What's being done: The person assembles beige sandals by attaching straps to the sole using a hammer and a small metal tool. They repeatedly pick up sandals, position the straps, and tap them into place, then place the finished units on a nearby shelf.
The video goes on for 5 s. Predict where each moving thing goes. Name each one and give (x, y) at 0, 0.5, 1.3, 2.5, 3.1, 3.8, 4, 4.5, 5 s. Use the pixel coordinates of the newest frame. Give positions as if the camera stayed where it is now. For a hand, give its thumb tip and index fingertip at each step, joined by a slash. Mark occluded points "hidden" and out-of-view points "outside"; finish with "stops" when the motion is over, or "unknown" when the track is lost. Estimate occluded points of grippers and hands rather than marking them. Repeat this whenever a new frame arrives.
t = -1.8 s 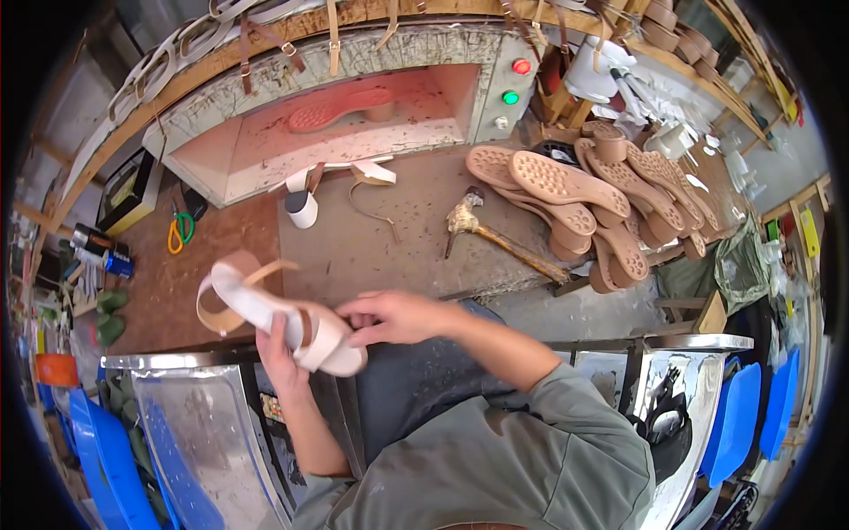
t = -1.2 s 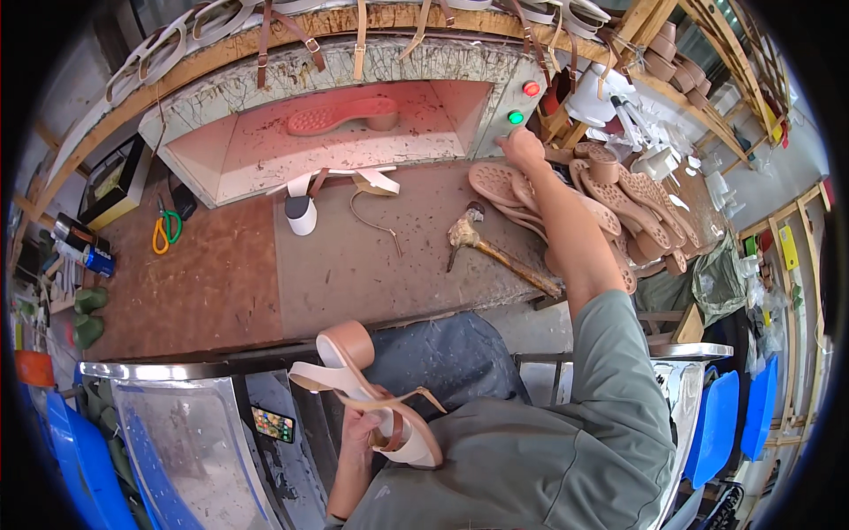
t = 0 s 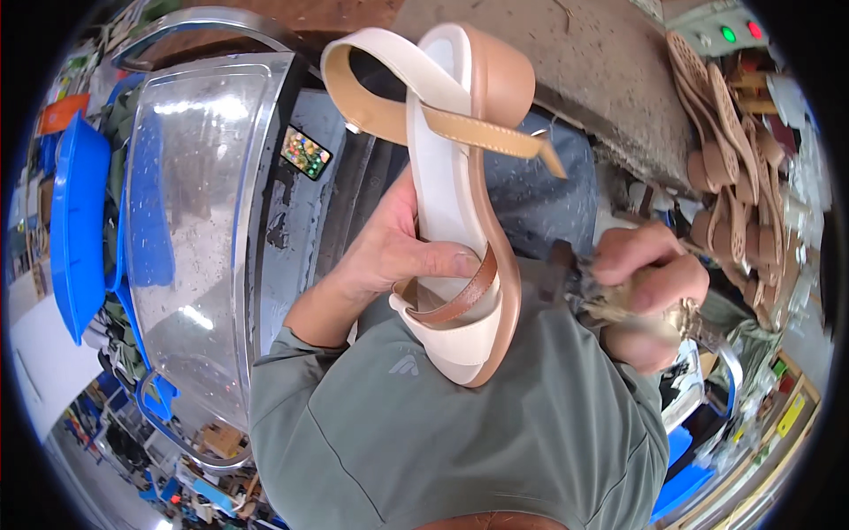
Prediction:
assembled beige block-heel sandal: (454, 205) (460, 209) (480, 217) (505, 180) (513, 175) (508, 113) (567, 175) (563, 67) (638, 176)
hammer with taped head: (630, 302) (622, 328) (634, 317) (638, 283) (633, 361) (663, 119) stops
left hand: (482, 265)/(474, 165) (493, 301)/(468, 147) (501, 301)/(486, 149) (514, 275)/(506, 129) (519, 274)/(502, 129) (546, 194)/(496, 76) (566, 207)/(576, 137) (567, 105)/(527, 9) (594, 237)/(577, 94)
right hand: (624, 358)/(648, 295) (600, 368)/(601, 318) (622, 363)/(636, 314) (645, 319)/(647, 264) (610, 353)/(623, 328) (625, 128)/(627, 97) (638, 210)/(684, 92) (571, 282)/(607, 173) (616, 259)/(643, 212)

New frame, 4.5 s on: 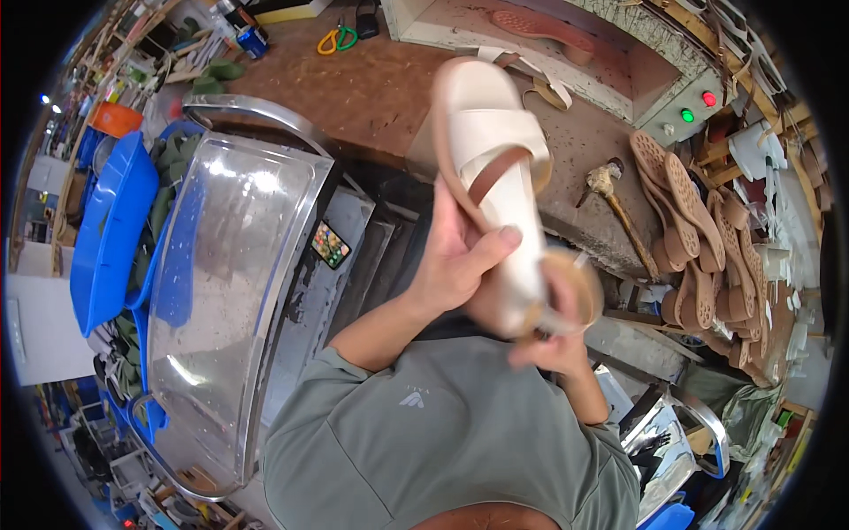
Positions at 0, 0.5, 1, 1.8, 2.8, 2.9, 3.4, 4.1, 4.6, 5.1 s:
assembled beige block-heel sandal: (501, 199) (540, 259) (505, 261) (458, 266) (452, 356) (449, 338) (437, 272) (436, 286) (427, 272) (371, 207)
left hand: (494, 228)/(482, 157) (524, 312)/(507, 217) (500, 322)/(487, 225) (466, 312)/(465, 238) (455, 365)/(463, 313) (455, 357)/(465, 311) (455, 332)/(466, 284) (458, 337)/(471, 285) (451, 314)/(461, 266) (361, 199)/(396, 194)
right hand: (521, 351)/(548, 268) (534, 323)/(554, 290) (495, 324)/(509, 292) (543, 329)/(566, 284) (496, 374)/(492, 362) (496, 363)/(495, 353) (489, 309)/(487, 305) (483, 338)/(487, 327) (483, 315)/(476, 305) (435, 330)/(452, 240)

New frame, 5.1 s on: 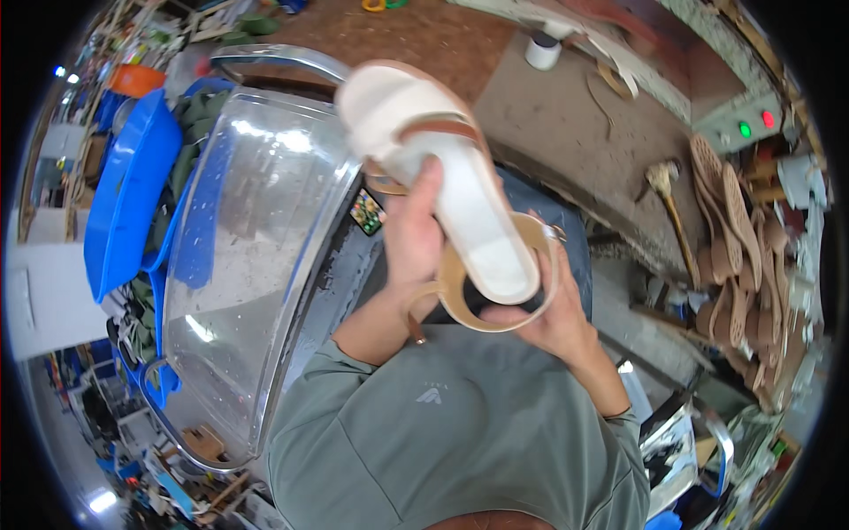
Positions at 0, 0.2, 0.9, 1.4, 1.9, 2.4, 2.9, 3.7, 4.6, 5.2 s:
assembled beige block-heel sandal: (448, 179) (385, 164) (235, 137) stops
cream sandal upper with straps: (588, 48) (588, 48) (588, 48) (560, 46) (582, 97) (527, 231) (505, 245) (508, 238) (504, 255) (500, 254)
cream sandal upper with straps: hidden hidden hidden hidden hidden hidden outside (575, 45) stops
tan block-heel sole: (621, 19) (621, 19) (621, 19) (621, 19) (621, 19) (621, 19) (621, 19) (604, 15) (560, 132) (554, 133)
tan block-heel sole: (740, 223) (740, 223) (740, 223) (740, 223) (740, 223) (740, 223) (740, 223) (740, 223) (740, 223) (755, 203)
left hand: (429, 167)/(465, 166) (396, 189)/(404, 159) (247, 43)/(241, 36) (506, 28)/(515, 16) (533, 39)/(539, 28) (488, 178)/(493, 172) (486, 181)/(492, 173) (495, 187)/(497, 179) (501, 187)/(507, 174) (491, 188)/(498, 177)
right hand: (489, 320)/(524, 225) (440, 278)/(456, 186) (506, 212)/(507, 187) unknown

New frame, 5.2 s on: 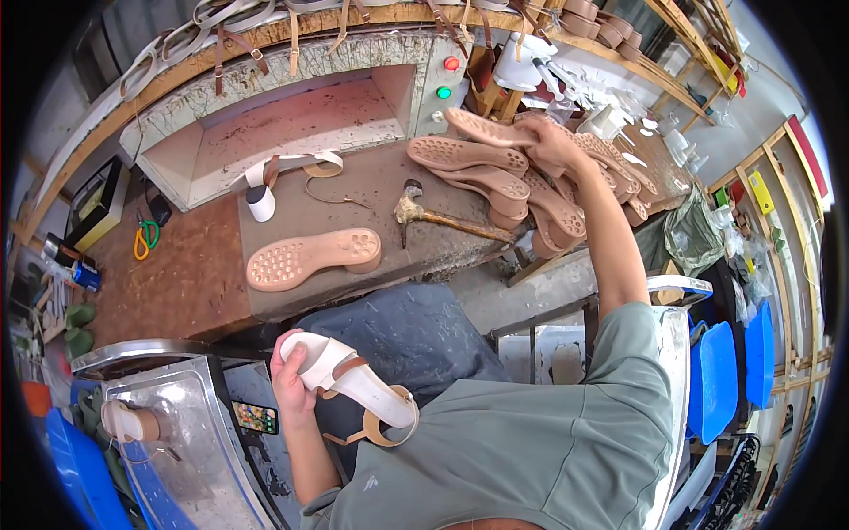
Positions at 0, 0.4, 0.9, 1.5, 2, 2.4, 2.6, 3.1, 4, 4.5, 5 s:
cream sandal upper with straps: (350, 379) (356, 374) (356, 367) (323, 363) (329, 359) (349, 371) (350, 371) (321, 348) (439, 314) (400, 347) (383, 337)
tan block-heel sole: (314, 256) (314, 256) (314, 256) (314, 256) (314, 256) (314, 256) (314, 256) (314, 256) (326, 251) (354, 327) (371, 340)
tan block-heel sole: (504, 131) (591, 170) hidden hidden hidden hidden hidden hidden hidden hidden hidden
tan block-heel sole: (467, 155) (469, 156) (458, 120) (298, 112) (295, 108) (295, 108) (295, 108) (295, 108) (295, 108) hidden hidden
left hand: (301, 345)/(301, 331) (306, 340)/(308, 329) (310, 335)/(315, 323) (283, 345)/(286, 336) (276, 335)/(284, 326) (294, 348)/(306, 333) (298, 348)/(309, 334) (260, 329)/(266, 307) (265, 262)/(254, 258) (329, 309)/(334, 286) (360, 333)/(343, 287)
right hand: (531, 153)/(517, 127) (509, 169)/(491, 142) (497, 133)/(483, 102) (321, 117)/(314, 108) (430, 123)/(447, 120) (434, 123)/(450, 127) (435, 125)/(452, 128) (387, 203)/(379, 188) (445, 327)/(429, 302) (412, 346)/(407, 348) (415, 349)/(403, 340)

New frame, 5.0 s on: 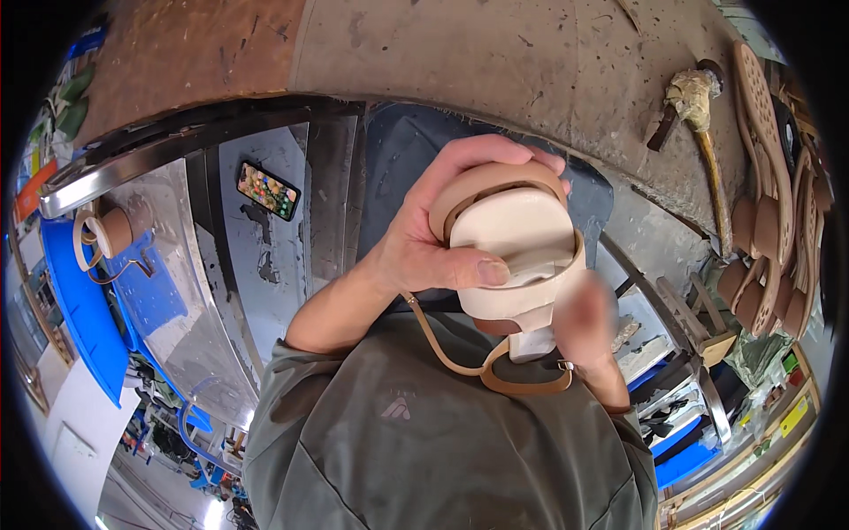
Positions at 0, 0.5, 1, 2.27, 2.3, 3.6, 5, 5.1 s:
cream sandal upper with straps: (520, 272) (517, 278) (516, 294) (505, 308) (505, 309) (516, 328) (561, 374) (542, 367)
tan block-heel sole: (486, 205) (489, 219) (490, 234) (497, 254) (496, 255) (511, 238) (497, 262) (482, 267)
left hand: (497, 276)/(522, 145) (505, 279)/(530, 166) (519, 296)/(523, 192) (523, 282)/(555, 240) (523, 284)/(556, 242) (487, 314)/(490, 253) (402, 244)/(530, 212) (411, 248)/(508, 223)
right hand: (542, 295)/(536, 263) (539, 304)/(535, 271) (536, 308)/(532, 279) (509, 315)/(506, 278) (508, 314)/(505, 279) (534, 330)/(529, 300) (534, 402)/(547, 351) (513, 398)/(537, 340)

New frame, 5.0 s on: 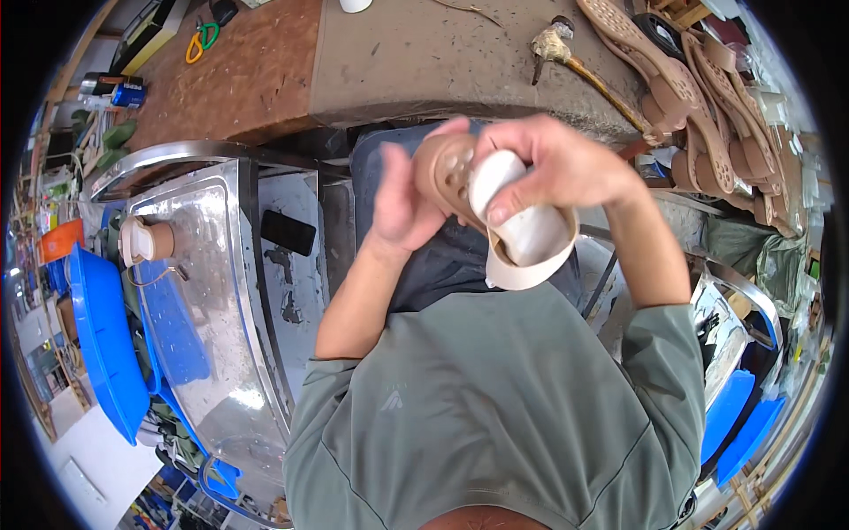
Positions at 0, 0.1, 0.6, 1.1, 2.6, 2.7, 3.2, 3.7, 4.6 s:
cream sandal upper with straps: (520, 219) (504, 223) (476, 240) (464, 235) (478, 255) (474, 261) (445, 264) (476, 265) (514, 203)
tan block-heel sole: (454, 183) (447, 192) (432, 222) (426, 220) (443, 196) (440, 208) (425, 197) (446, 191) (473, 173)
left hand: (379, 147)/(455, 132) (386, 155)/(446, 145) (388, 204)/(430, 171) (401, 211)/(429, 175) (442, 210)/(457, 127) (425, 235)/(435, 134) (421, 239)/(423, 181) (459, 240)/(464, 198) (428, 186)/(416, 122)
right hand: (496, 223)/(485, 181) (486, 242)/(479, 182) (468, 268)/(492, 192) (471, 264)/(480, 188) (483, 229)/(462, 152) (479, 227)/(455, 155) (467, 210)/(425, 136) (477, 203)/(410, 153) (526, 130)/(499, 71)

